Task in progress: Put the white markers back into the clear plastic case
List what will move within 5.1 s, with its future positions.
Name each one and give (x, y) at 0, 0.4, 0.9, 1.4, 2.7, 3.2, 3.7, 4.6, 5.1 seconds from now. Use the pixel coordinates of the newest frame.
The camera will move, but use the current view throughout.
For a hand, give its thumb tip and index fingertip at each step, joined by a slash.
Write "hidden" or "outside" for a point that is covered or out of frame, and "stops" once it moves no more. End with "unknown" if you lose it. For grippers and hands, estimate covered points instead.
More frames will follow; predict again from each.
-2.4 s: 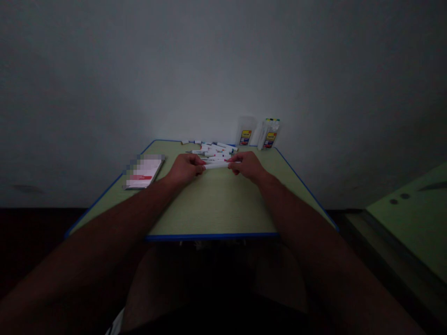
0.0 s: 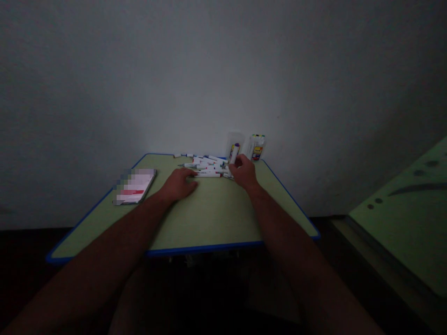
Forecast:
white marker with purple ends: (234, 154) (244, 153) (265, 140) hidden (255, 143) stops
right hand: (231, 165)/(232, 160) (240, 157)/(251, 139) (275, 129)/(278, 126) unknown

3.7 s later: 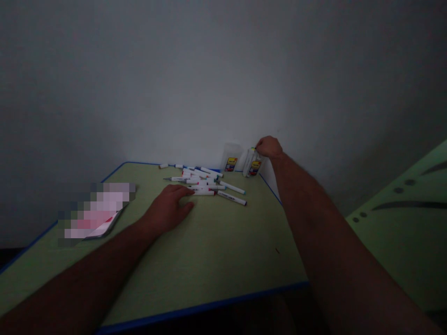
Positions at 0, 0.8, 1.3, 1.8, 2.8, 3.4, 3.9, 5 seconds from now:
left hand: (192, 203)/(194, 194) (192, 203)/(194, 194) (192, 202)/(194, 194) (192, 202)/(193, 193) (163, 197)/(174, 183) (147, 183)/(154, 170) (159, 187)/(165, 180) (153, 184)/(161, 175)

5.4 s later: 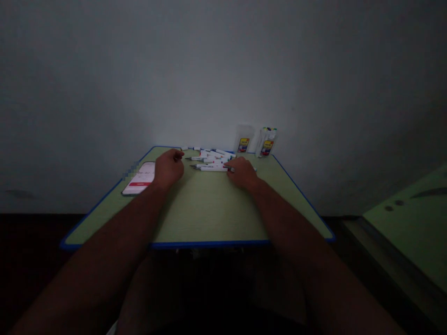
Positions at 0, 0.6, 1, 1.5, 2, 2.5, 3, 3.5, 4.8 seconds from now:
white marker with red ends: (214, 169) (213, 172) (214, 171) (232, 164) (236, 165) (236, 167) (247, 163) (245, 162) (242, 161)
left hand: (178, 161)/(184, 156) (180, 160)/(186, 156) (181, 160)/(186, 157) (184, 162)/(187, 158) (202, 177)/(205, 168) (210, 188)/(212, 178) (210, 188)/(213, 179) (209, 185)/(210, 181) (209, 156)/(200, 152)
right hand: (229, 172)/(225, 165) (221, 176)/(217, 168) (223, 175)/(219, 170) (231, 169)/(231, 168) (234, 161)/(236, 161) (233, 161)/(236, 162) (243, 157)/(240, 162) (242, 158)/(240, 163) (238, 159)/(237, 163)

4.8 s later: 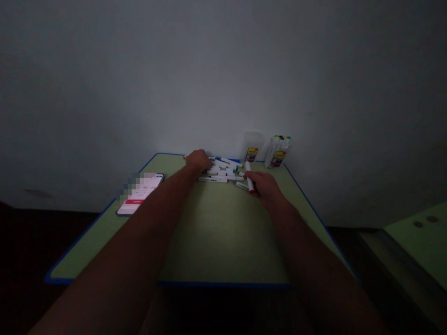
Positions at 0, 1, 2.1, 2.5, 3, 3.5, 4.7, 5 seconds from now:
white marker with red ends: (249, 179) (245, 180) (237, 185) (237, 186) (239, 181) (241, 187) (227, 183) (225, 184)
white and red marker cap: hidden (199, 176) (209, 191) (209, 191) (207, 192) (207, 184) stops
left hand: (213, 165)/(204, 160) (199, 176)/(203, 178) (211, 184)/(212, 185) (211, 184)/(211, 186) (211, 184)/(209, 186) stops
right hand: (244, 174)/(244, 178) (240, 176)/(240, 180) (234, 177)/(237, 185) (232, 177)/(236, 186) (235, 178)/(235, 184) (237, 178)/(236, 184) (233, 184)/(237, 186) (232, 185)/(236, 187)

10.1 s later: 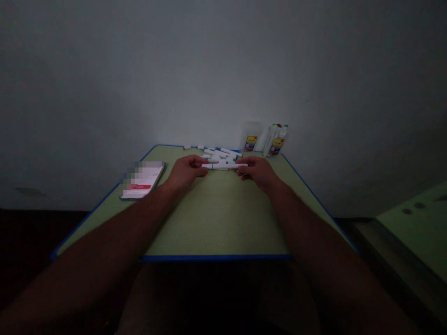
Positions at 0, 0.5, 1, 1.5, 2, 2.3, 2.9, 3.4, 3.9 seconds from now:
white marker with red ends: (225, 167) (224, 167) (224, 166) (230, 162) (229, 162) (229, 162) (233, 161) (243, 156) (253, 152)
white and red marker cap: (207, 167) (208, 168) (206, 166) (212, 166) (212, 166) (214, 166) (217, 166) (227, 160) (238, 156)
left hand: (209, 172)/(207, 164) (210, 170)/(209, 168) (209, 170)/(208, 165) (211, 172)/(210, 168) (211, 172)/(210, 167) (212, 172)/(211, 168) (215, 168)/(212, 173) (220, 192)/(221, 175) (220, 193)/(220, 177)
right hand: (237, 169)/(236, 163) (236, 170)/(237, 166) (235, 167)/(237, 163) (241, 160)/(244, 157) (243, 159)/(245, 156) (246, 156)/(246, 156) (250, 148)/(251, 156) (259, 146)/(260, 150) (270, 143)/(271, 146)

